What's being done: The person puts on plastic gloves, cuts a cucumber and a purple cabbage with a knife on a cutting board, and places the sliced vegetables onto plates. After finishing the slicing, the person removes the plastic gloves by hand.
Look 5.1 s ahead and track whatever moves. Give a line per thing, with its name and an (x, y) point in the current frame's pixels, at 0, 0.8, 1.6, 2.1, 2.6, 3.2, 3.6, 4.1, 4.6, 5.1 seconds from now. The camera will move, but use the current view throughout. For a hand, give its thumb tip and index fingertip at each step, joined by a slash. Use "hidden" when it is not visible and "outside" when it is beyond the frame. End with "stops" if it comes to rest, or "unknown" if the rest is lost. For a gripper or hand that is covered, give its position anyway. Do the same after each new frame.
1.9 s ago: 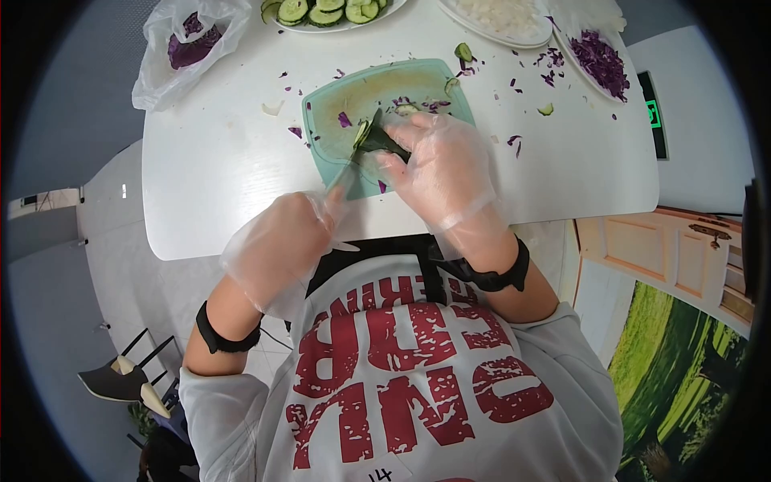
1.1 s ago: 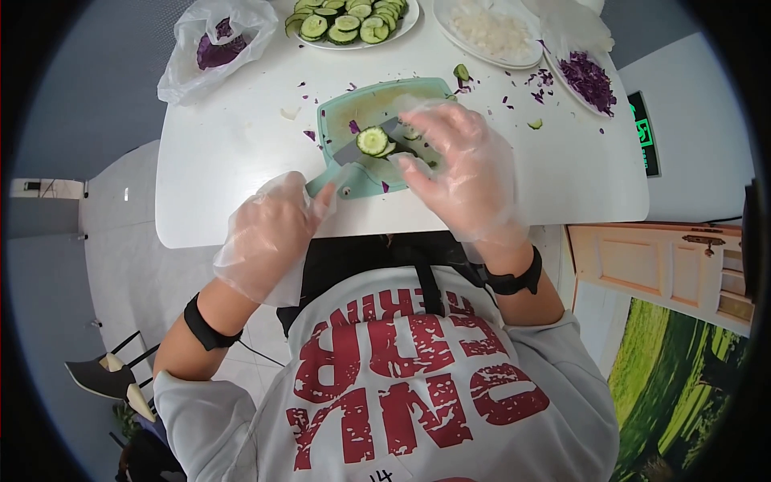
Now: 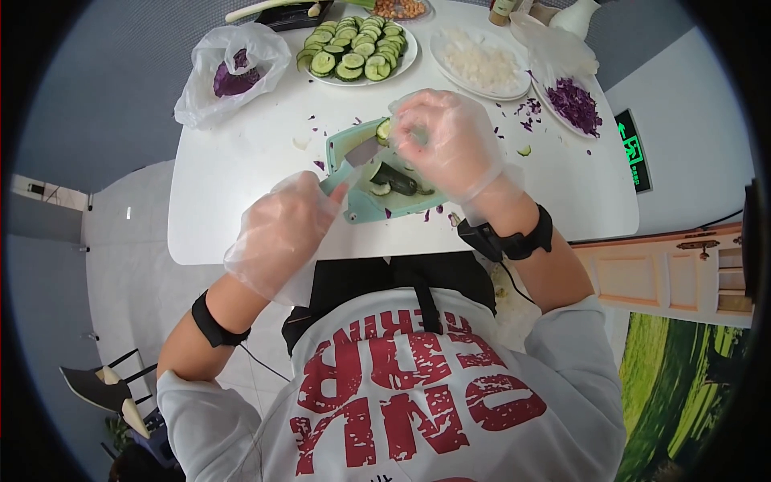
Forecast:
knife with mint-green handle: (355, 159) (354, 132) (369, 143) (365, 151) (338, 105) (309, 159) (332, 175) (370, 186) stops
cucumber slice: (387, 130) (390, 113) (407, 76) (395, 53) (392, 34) hidden hidden hidden hidden hidden
left hand: (342, 190)/(305, 204) (335, 156)/(306, 162) (336, 163)/(317, 154) (335, 175)/(319, 175) (323, 143)/(310, 150) (280, 186)/(282, 201) (312, 221)/(310, 199) (339, 231)/(342, 206) (343, 231)/(343, 211) (343, 230)/(342, 214)
right hand: (406, 133)/(406, 133) (404, 106)/(397, 100) (411, 59)/(403, 63) (396, 42)/(400, 41) (394, 27)/(403, 23) (412, 161)/(416, 138) (395, 185)/(407, 172) (393, 184)/(406, 178) stops

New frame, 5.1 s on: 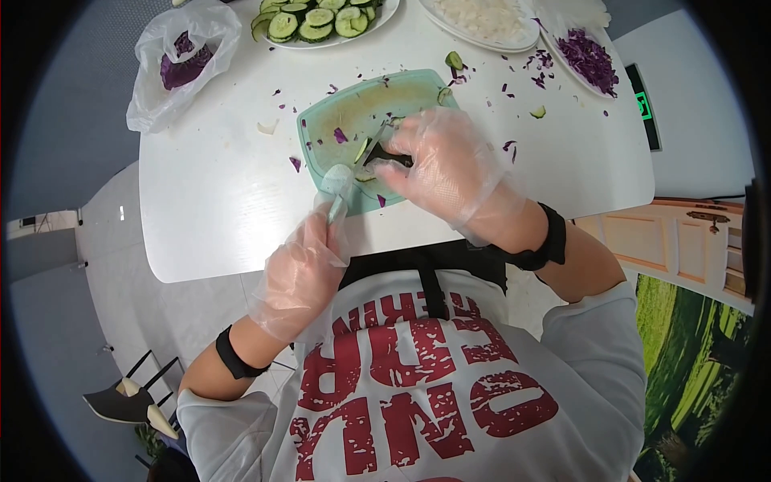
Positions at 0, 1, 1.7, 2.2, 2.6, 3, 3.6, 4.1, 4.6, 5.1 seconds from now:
left hand: (329, 228)/(326, 207) (333, 228)/(327, 227) (329, 230)/(322, 237) (329, 234)/(322, 240) (336, 232)/(328, 240) (337, 234)/(329, 238) (333, 228)/(326, 237) (338, 221)/(328, 228) (338, 211)/(331, 218) (335, 195)/(324, 202)

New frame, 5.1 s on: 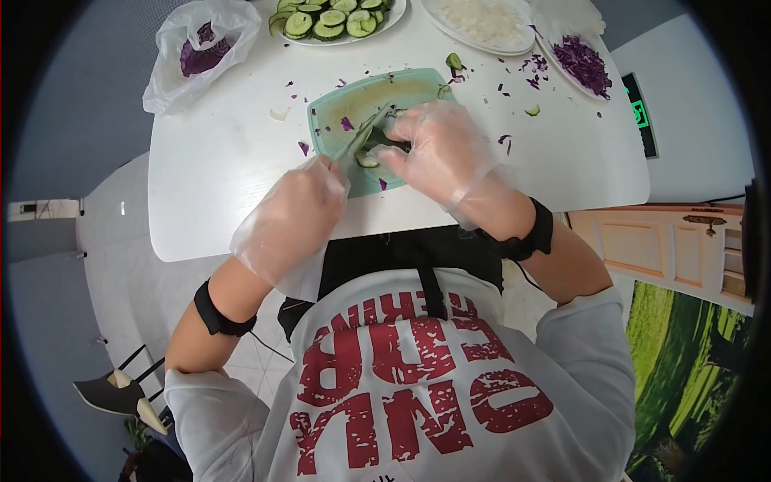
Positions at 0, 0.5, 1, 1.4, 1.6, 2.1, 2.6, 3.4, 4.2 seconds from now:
knife with mint-green handle: (351, 151) (343, 145) (329, 138) (333, 134) (334, 127) (339, 110) (328, 117) (288, 90) (345, 155)
thin cucumber slice: (364, 133) (370, 127) (360, 116) (364, 115) (365, 110) (365, 91) (388, 26) outside hidden
left hand: (339, 175)/(328, 184) (323, 179)/(317, 164) (307, 178)/(303, 156) (305, 175)/(306, 150) (304, 171)/(308, 145) (316, 150)/(312, 131) (303, 148)/(297, 137) (275, 122)/(263, 127) (322, 197)/(309, 219)
right hand: (386, 154)/(403, 143) (401, 136)/(390, 121) (405, 115)/(395, 105) (390, 120)/(366, 92) (384, 114)/(363, 90) (400, 93)/(380, 79) (406, 20)/(408, 19) outside (384, 159)/(399, 134)

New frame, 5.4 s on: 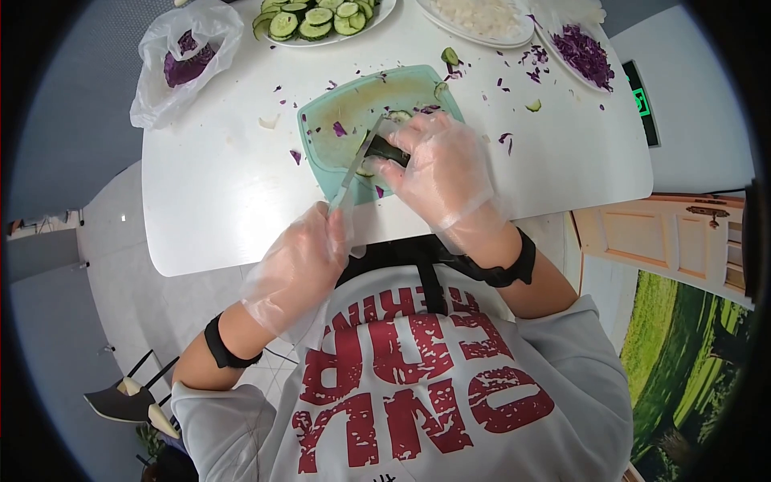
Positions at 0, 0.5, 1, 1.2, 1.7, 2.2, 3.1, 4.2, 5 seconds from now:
knife with mint-green handle: (353, 169) (354, 167) (354, 164) (354, 164) (351, 165) (351, 165) (339, 168) (316, 153) (322, 158)
small cucumber sliver: hidden hidden hidden hidden hidden hidden (359, 144) (359, 144) (414, 121)
left hand: (338, 213)/(325, 231) (335, 210)/(323, 228) (334, 212)/(320, 230) (335, 212)/(321, 233) (331, 206)/(314, 234) (338, 195)/(320, 228) (322, 205)/(308, 227) (306, 196)/(287, 209) (308, 201)/(290, 211)
right hand: (383, 164)/(395, 140) (383, 164)/(396, 146) (385, 164)/(392, 139) (383, 165)/(395, 143) (384, 164)/(389, 139) (385, 162)/(395, 144) (382, 165)/(394, 141) (391, 154)/(403, 100) (414, 139)/(426, 122)

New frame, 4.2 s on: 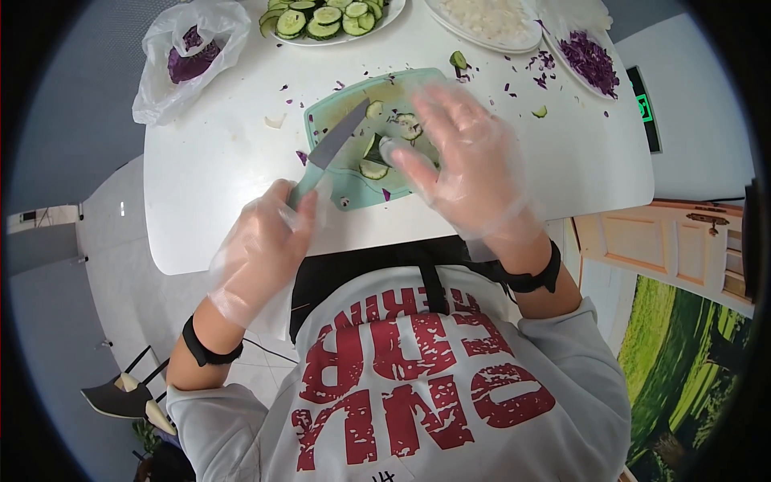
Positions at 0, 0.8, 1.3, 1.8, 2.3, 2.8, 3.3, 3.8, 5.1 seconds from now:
knife with mint-green handle: (324, 154) (329, 160) (340, 172) (341, 164) (340, 170) (357, 169) stops
small cucumber sliver: (375, 110) (423, 125) hidden hidden hidden hidden hidden hidden hidden
left hand: (313, 197)/(293, 210) (315, 202)/(296, 212) (324, 217)/(315, 220) (304, 200)/(306, 214) (317, 223)/(316, 194) (326, 234)/(333, 190) (338, 229)/(333, 202) (335, 228)/(332, 197) (345, 217)/(336, 216)
right hand: (400, 158)/(413, 104) (423, 143)/(435, 126) (408, 159)/(416, 144) (427, 137)/(436, 118) (397, 164)/(400, 145) unknown

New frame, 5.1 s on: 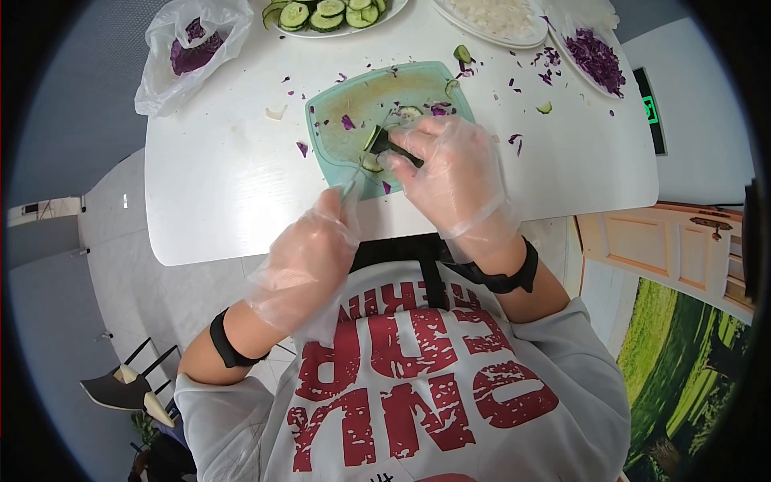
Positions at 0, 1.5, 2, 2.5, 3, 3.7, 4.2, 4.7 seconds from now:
knife with mint-green handle: (361, 163) (359, 164) (360, 161) (355, 167) (335, 175) (332, 160) (339, 152) (341, 135)
cucumber slice: hidden hidden (367, 144) (367, 144) (358, 156) (394, 109) (416, 67) (419, 31)
left hand: (345, 210)/(336, 208) (335, 231)/(343, 220) (335, 229)/(335, 226) (324, 236)/(323, 231) (306, 215)/(292, 213) (309, 199)/(290, 193) (308, 192)/(294, 185) (300, 173)/(291, 147)
right hand: (397, 158)/(401, 141) (398, 159)/(403, 141) (398, 160)/(404, 141) (397, 158)/(402, 137) (399, 170)/(397, 141) (407, 122)/(397, 109) (435, 60)/(411, 66) (429, 10)/(415, 26)

